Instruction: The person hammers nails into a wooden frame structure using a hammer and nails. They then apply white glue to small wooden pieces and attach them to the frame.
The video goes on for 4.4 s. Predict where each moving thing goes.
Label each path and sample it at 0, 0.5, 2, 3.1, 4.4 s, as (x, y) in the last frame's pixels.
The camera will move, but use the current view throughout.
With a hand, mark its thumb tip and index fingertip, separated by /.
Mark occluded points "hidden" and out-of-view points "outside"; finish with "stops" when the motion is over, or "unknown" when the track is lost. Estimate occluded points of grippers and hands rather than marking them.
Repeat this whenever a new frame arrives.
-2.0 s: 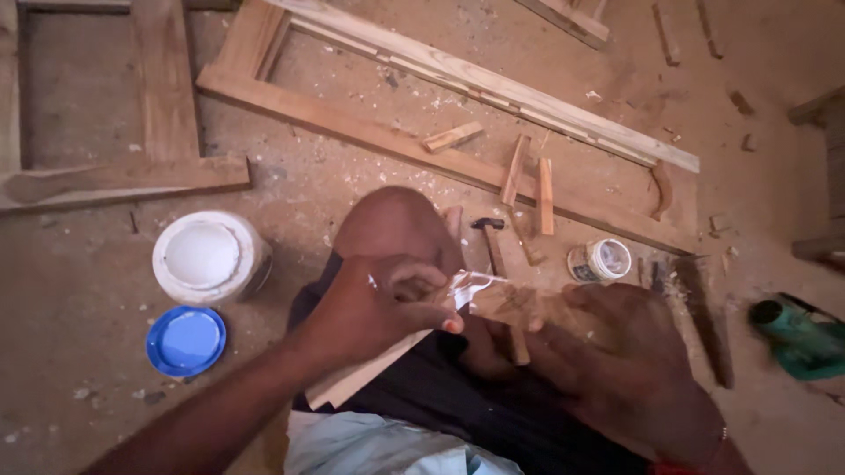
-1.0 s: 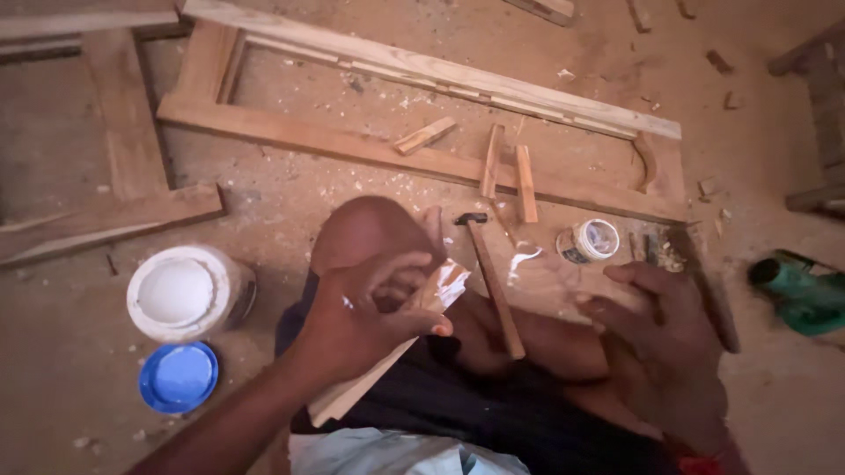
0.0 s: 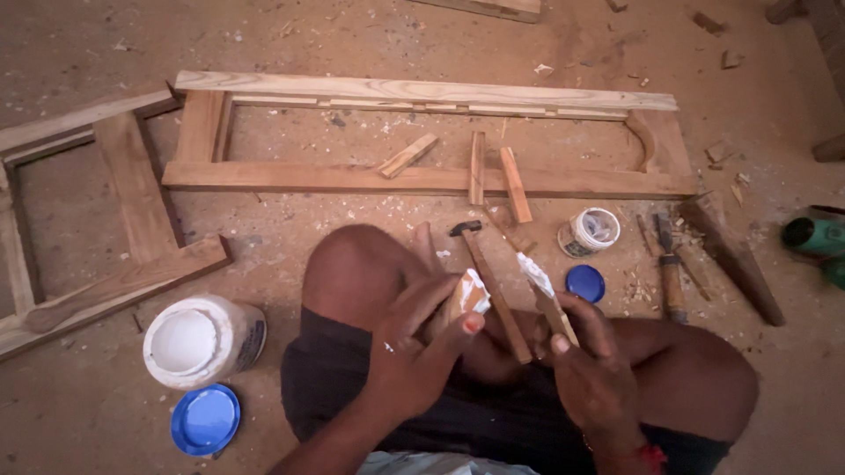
short wooden slat: (442, 319) (429, 330) (456, 327) (459, 261) (478, 268)
flat wooden glue spreader: (549, 301) (554, 325) (540, 317) (533, 349) (546, 315)
left hand: (475, 318)/(462, 281) (473, 342)/(465, 290) (466, 313)/(474, 284) (442, 206)/(468, 212) (463, 214)/(475, 220)
right hand: (559, 341)/(553, 299) (586, 368)/(573, 317) (576, 330)/(546, 306) (558, 376)/(542, 337) (543, 335)/(547, 320)

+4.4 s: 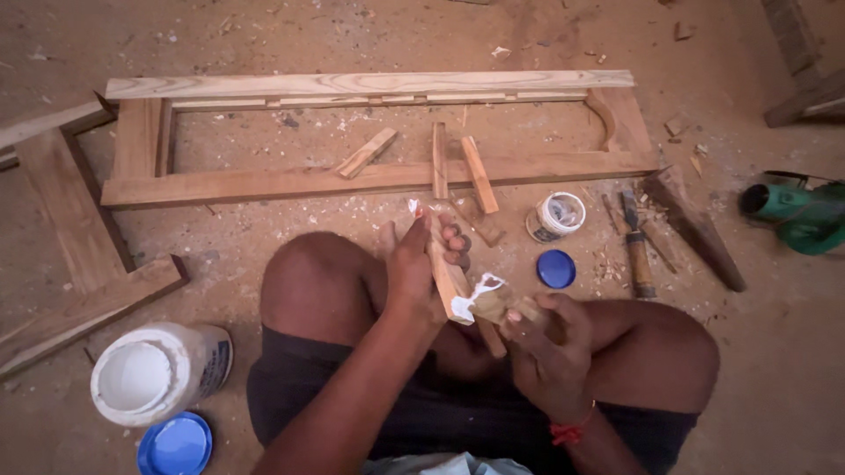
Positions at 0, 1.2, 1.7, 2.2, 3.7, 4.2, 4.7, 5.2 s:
short wooden slat: (442, 267) (326, 136) (347, 130) (321, 119) (266, 146) (272, 144) stops
flat wooden glue spreader: (512, 309) (525, 245) (447, 159) (396, 132) hidden hidden hidden hidden
short wooden slat: (367, 153) (367, 153) (367, 153) (372, 166) (507, 185) (494, 172) stops
left hand: (422, 212)/(435, 217) (341, 131)/(319, 124) (364, 130)/(341, 123) (342, 118)/(317, 115) (279, 142)/(259, 142) (284, 138)/(267, 140) (284, 140)/(268, 139) (282, 163)/(258, 163)
right hand: (511, 329)/(513, 315) (525, 272)/(539, 242) (430, 179)/(434, 161) (383, 160)/(405, 148) (527, 187)/(527, 199) (515, 196)/(509, 186) (520, 201)/(513, 193) (516, 204)/(508, 196)

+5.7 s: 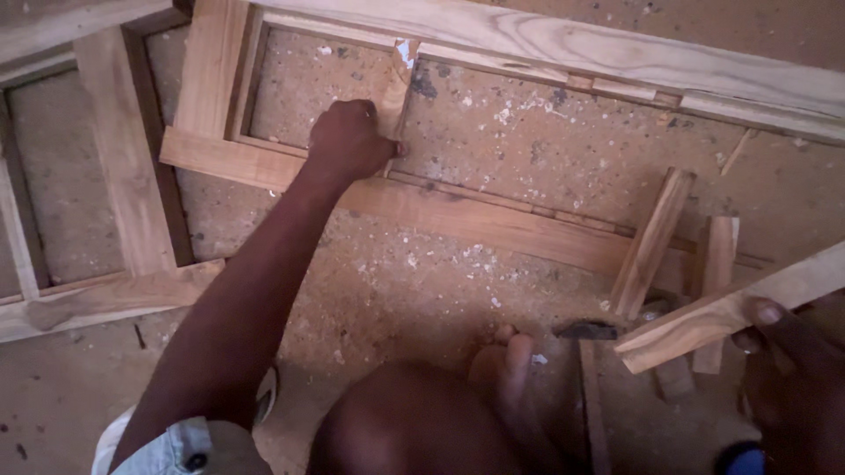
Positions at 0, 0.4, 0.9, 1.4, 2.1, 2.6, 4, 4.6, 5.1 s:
flat wooden glue spreader: hidden hidden (787, 278) outside outside outside outside outside outside
short wooden slat: (739, 306) (724, 304) (648, 300) (735, 458) outside outside outside outside outside
left hand: (405, 151)/(370, 129) (397, 143)/(378, 126) (605, 290)/(589, 267) (728, 461)/(793, 416) outside outside outside outside outside
right hand: (757, 340)/(752, 330) (751, 310)/(749, 303) (659, 300)/(681, 267) outside outside outside outside outside outside

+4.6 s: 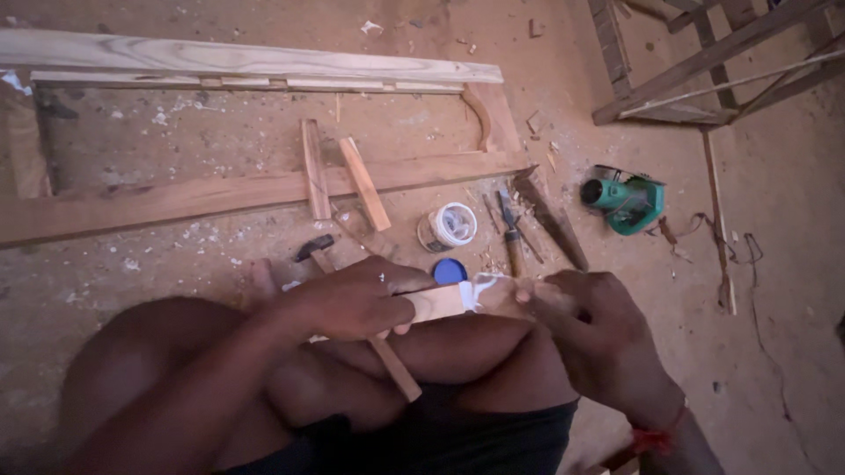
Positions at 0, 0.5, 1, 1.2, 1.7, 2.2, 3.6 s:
flat wooden glue spreader: (526, 297) (534, 292) (420, 252) (398, 266) (426, 299) (432, 282) (458, 251)
short wooden slat: (393, 313) (400, 259) (324, 203) (300, 197) (315, 201) (338, 227) (285, 186)
left hand: (404, 311)/(441, 292) (414, 256)/(422, 212) (327, 185)/(311, 170) (304, 180)/(288, 165) (324, 196)/(312, 173) (330, 191)/(346, 171) (276, 148)/(292, 157)
right hand: (553, 322)/(517, 294) (541, 322)/(545, 279) (410, 296)/(433, 241) (392, 309)/(409, 258) (439, 325)/(430, 280) (435, 313)/(437, 275) (439, 277)/(461, 246)

